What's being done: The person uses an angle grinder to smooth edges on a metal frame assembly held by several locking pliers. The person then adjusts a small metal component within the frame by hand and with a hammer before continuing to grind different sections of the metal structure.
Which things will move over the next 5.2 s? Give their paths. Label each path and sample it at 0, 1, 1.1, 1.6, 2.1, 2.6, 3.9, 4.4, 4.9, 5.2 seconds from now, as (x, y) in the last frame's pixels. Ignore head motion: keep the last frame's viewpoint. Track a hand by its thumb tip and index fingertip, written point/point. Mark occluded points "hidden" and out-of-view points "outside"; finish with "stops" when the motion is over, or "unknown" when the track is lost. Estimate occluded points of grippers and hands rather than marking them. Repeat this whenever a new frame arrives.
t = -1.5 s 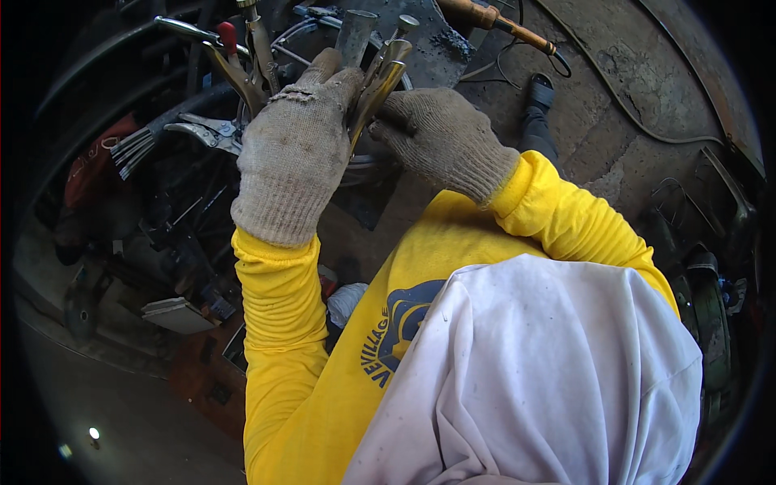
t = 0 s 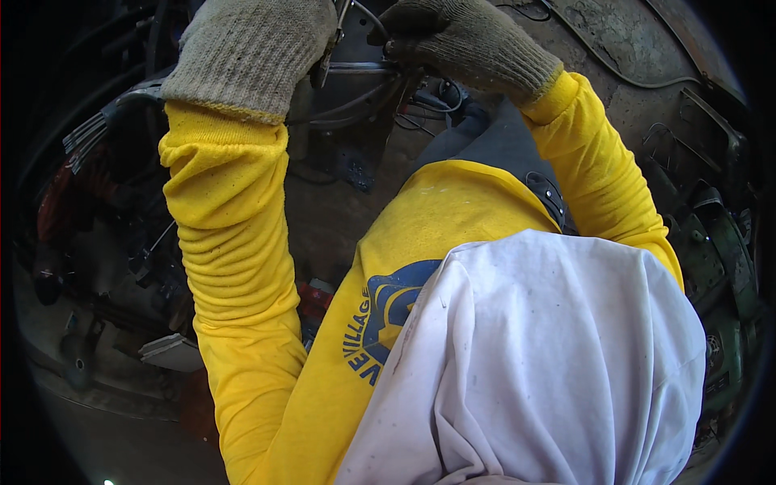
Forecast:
short metal rod: (370, 16) (383, 43) (381, 38) (378, 31) (374, 24) (371, 17) (374, 28) (365, 10) (370, 5) (370, 3)
left hand: outside (321, 14)/outside (320, 16)/outside (321, 24)/outside outside outside outside outside outside outside
right hand: (397, 45)/(392, 32) (441, 52)/(429, 45) (425, 56)/(415, 48) (394, 59)/(396, 60) outside/(389, 9) (399, 9)/(407, 18) outside (386, 14)/(383, 21) stops

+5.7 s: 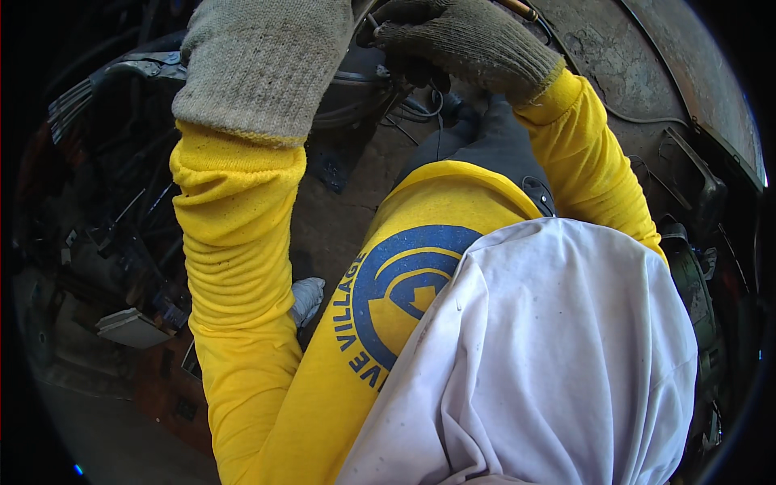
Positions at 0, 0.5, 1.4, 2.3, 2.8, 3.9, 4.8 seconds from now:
short metal rod: (372, 21) (369, 24) hidden hidden outside stops
left hand: outside outside (318, 18)/outside (310, 33)/outside (311, 4)/outside (319, 21)/outside (326, 37)/outside
right hand: (386, 31)/(378, 27) (379, 41)/(372, 34) (376, 59)/(368, 61) (408, 34)/(392, 48) (518, 5)/(491, 3) outside outside

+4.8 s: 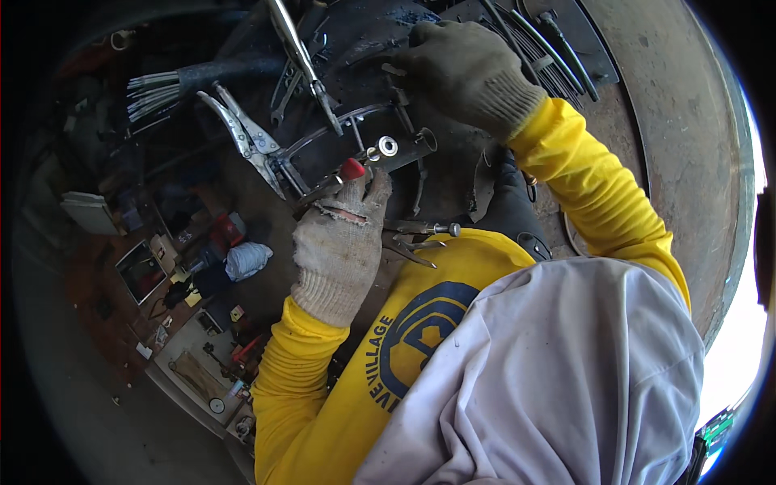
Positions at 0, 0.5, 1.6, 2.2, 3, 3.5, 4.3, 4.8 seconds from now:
short thin metal rod: (394, 69) (394, 69) hidden hidden (405, 91) (387, 116) (402, 69) (485, 96)
left hand: (363, 206)/(378, 175) (373, 212)/(383, 176) (375, 212)/(387, 176) (388, 212)/(381, 193) (391, 214)/(382, 190) (380, 225)/(389, 184) (376, 212)/(387, 172) (374, 196)/(386, 179)
right hand: (415, 71)/(411, 55) (406, 77)/(393, 60) (391, 76)/(361, 62) (407, 85)/(391, 75) (420, 80)/(410, 66) (400, 125)/(387, 99) (406, 65)/(405, 47) (381, 140)/(381, 131)

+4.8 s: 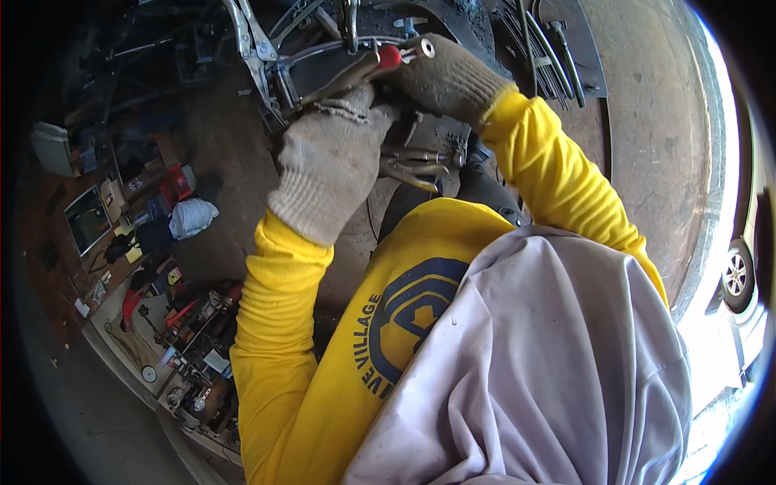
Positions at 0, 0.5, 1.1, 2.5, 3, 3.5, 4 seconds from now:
orange angle grinder: (499, 131) (499, 131) (496, 113) (573, 156) (612, 183) (605, 184) (601, 190)
short thin metal rod: (491, 68) (560, 116) (494, 67) (504, 96) stops
left hand: (373, 123)/(388, 111) (439, 256)/(450, 234) (476, 134)/(472, 126) (549, 236)/(556, 189) (609, 265)/(615, 212) (594, 259)/(602, 209) (594, 269)/(599, 215)
right hand: (389, 76)/(388, 71) (541, 159)/(527, 150) (522, 147)/(511, 140) (542, 225)/(554, 215) (536, 275)/(556, 236) (523, 261)/(537, 236) (524, 265)/(537, 238)

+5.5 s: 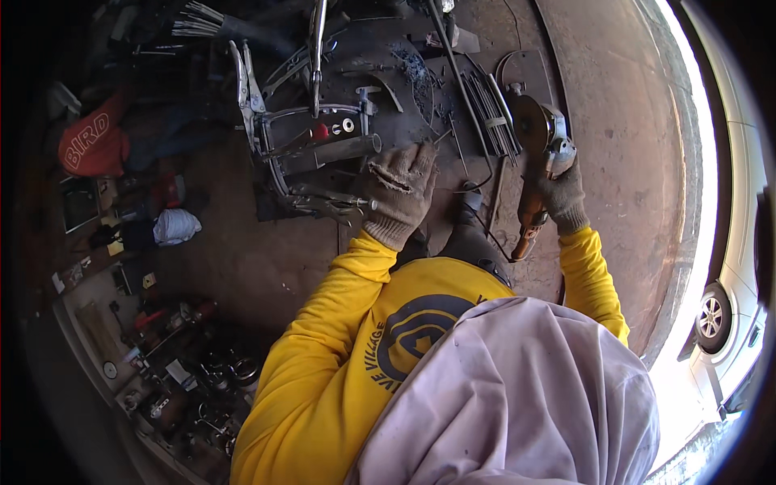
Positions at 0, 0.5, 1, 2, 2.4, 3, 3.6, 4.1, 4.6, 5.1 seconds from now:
orange angle grinder: (542, 170) (529, 172) (519, 165) (509, 165) stops
short thin metal rod: (441, 137) (437, 164) (437, 152) (434, 146) stops
left hand: (439, 172)/(436, 149) (420, 170)/(419, 149) (417, 165)/(419, 143) stops
right hand: (527, 167)/(546, 139) (519, 182)/(532, 149) (502, 180)/(523, 132) (493, 185)/(503, 136) stops

